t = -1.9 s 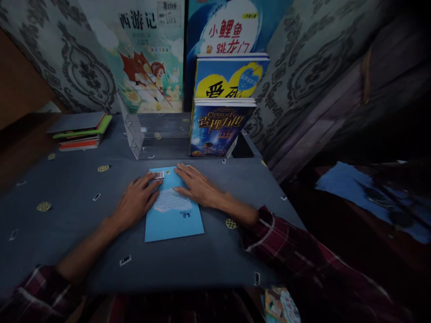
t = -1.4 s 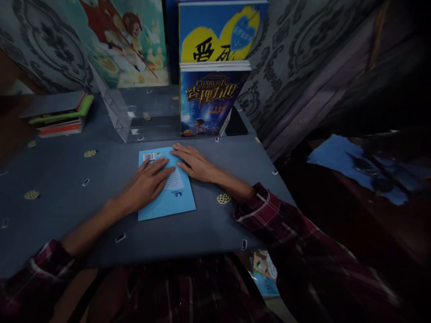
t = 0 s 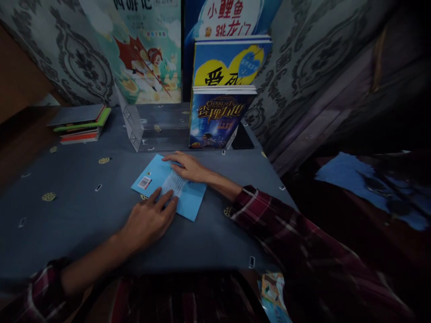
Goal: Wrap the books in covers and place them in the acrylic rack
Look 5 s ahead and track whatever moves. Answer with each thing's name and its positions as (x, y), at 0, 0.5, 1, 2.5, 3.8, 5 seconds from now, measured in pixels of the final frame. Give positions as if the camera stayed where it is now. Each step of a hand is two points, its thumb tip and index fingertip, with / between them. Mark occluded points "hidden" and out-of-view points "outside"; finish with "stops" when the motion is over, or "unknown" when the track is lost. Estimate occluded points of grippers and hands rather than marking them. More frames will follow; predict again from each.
left hand: (172, 209)/(177, 199) (168, 208)/(180, 200) (174, 205)/(180, 191) (159, 168)/(150, 177) (160, 170)/(162, 166) (184, 180)/(194, 173)
right hand: (173, 165)/(161, 160) (176, 188)/(171, 179) (190, 176)/(182, 167) (191, 177)/(193, 179) (182, 174)/(180, 159) (198, 160)/(189, 153)

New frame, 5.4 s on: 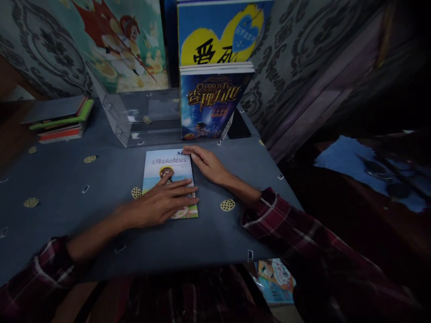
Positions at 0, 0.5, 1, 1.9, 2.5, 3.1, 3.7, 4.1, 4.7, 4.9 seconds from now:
light blue paperback with a girl on the cover: (169, 184) (169, 184) (169, 184) (143, 184) (146, 179) (145, 180) (146, 186) (153, 183) (148, 183) (146, 182)
left hand: (182, 206)/(200, 202) (186, 216)/(201, 208) (163, 186)/(172, 182) (173, 182)/(167, 175) (174, 177)/(169, 178) (175, 179)/(170, 177) (138, 178)/(142, 170) (137, 182)/(138, 174) (155, 220)/(164, 200) (154, 217)/(162, 204)
right hand: (189, 154)/(180, 149) (190, 161)/(179, 156) (169, 235)/(153, 234) (178, 185)/(167, 182) (196, 158)/(188, 152) (195, 161)/(185, 154) (189, 174)/(178, 169) (185, 167)/(175, 162) (180, 190)/(167, 185) (174, 204)/(157, 201)

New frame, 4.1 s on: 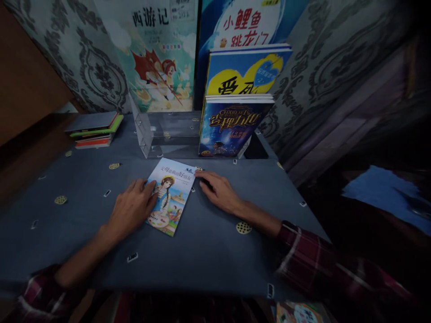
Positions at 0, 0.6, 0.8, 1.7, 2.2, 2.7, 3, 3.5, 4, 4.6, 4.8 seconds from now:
light blue paperback with a girl on the cover: (168, 195) (166, 194) (164, 193) (169, 195) (167, 197) (172, 193) (173, 187) stops
left hand: (154, 192)/(155, 184) (168, 232)/(178, 213) (168, 230)/(176, 217) (156, 202)/(160, 193) (153, 197)/(153, 195) (166, 215)/(163, 192) (168, 214)/(165, 189) (165, 188)/(168, 178) (166, 173)/(169, 164) stops
right hand: (201, 183)/(191, 177) (195, 204)/(183, 198) (189, 219)/(173, 213) (181, 239)/(167, 235) (180, 218)/(176, 209) (183, 225)/(181, 201) (185, 219)/(184, 197) (180, 199)/(175, 186) (173, 175)/(172, 163) (186, 175)/(185, 161) (183, 185)/(185, 166)

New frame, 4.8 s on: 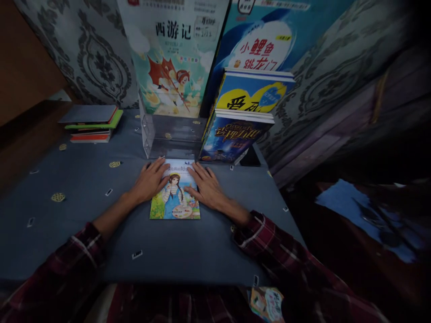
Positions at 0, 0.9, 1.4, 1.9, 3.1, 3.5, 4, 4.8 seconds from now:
left hand: (168, 176)/(169, 167) (191, 215)/(194, 198) (167, 188)/(164, 172) (165, 179)/(165, 171) (159, 191)/(171, 190) (154, 193)/(173, 188) (170, 175)/(173, 165) (182, 192)/(190, 186)
right hand: (184, 188)/(186, 169) (185, 224)/(187, 183) (188, 216)/(186, 189) (190, 211)/(189, 183) (201, 186)/(188, 180) (201, 186)/(188, 179) (176, 182)/(170, 170) (194, 179)/(191, 166)

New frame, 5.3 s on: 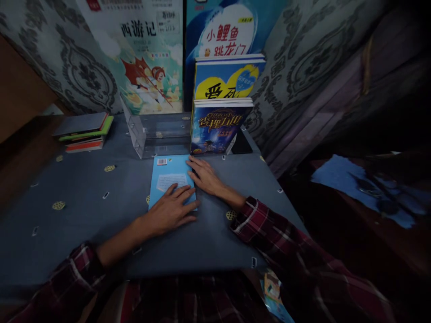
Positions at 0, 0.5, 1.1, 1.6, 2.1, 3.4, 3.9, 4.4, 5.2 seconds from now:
light blue paperback with a girl on the cover: (172, 183) (158, 187) (158, 185) (158, 185) (161, 189) (168, 182) stops
left hand: (194, 218)/(197, 205) (174, 201)/(168, 202) (188, 182)/(180, 184) (188, 183)/(180, 184) (154, 181)/(153, 174) (178, 207)/(180, 199) (165, 212)/(168, 199) unknown
right hand: (188, 172)/(184, 162) (196, 171)/(186, 166) (200, 168)/(190, 163) (195, 174)/(186, 171) (190, 182)/(181, 179) (189, 186)/(181, 185) (184, 207)/(179, 190) (184, 208)/(179, 191) (185, 214)/(178, 194)

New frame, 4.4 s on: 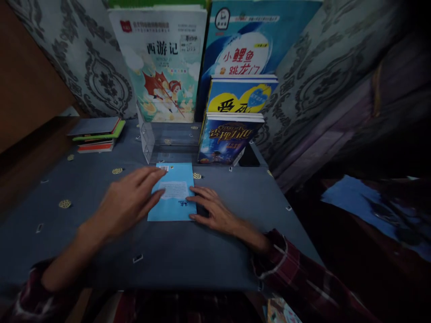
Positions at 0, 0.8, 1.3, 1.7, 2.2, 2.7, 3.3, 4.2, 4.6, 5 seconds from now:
light blue paperback with a girl on the cover: (172, 190) (174, 191) (174, 190) (176, 188) (178, 178) (173, 160) (159, 144) (157, 103) (159, 116) (163, 117)
right hand: (188, 217)/(184, 200) (188, 224)/(182, 203) (190, 228)/(184, 200) (197, 215)/(187, 196) (197, 188)/(192, 175) (186, 165)/(183, 159) (174, 143)/(173, 140) (173, 104)/(174, 100) (175, 113)/(175, 110) (178, 119)/(182, 104)

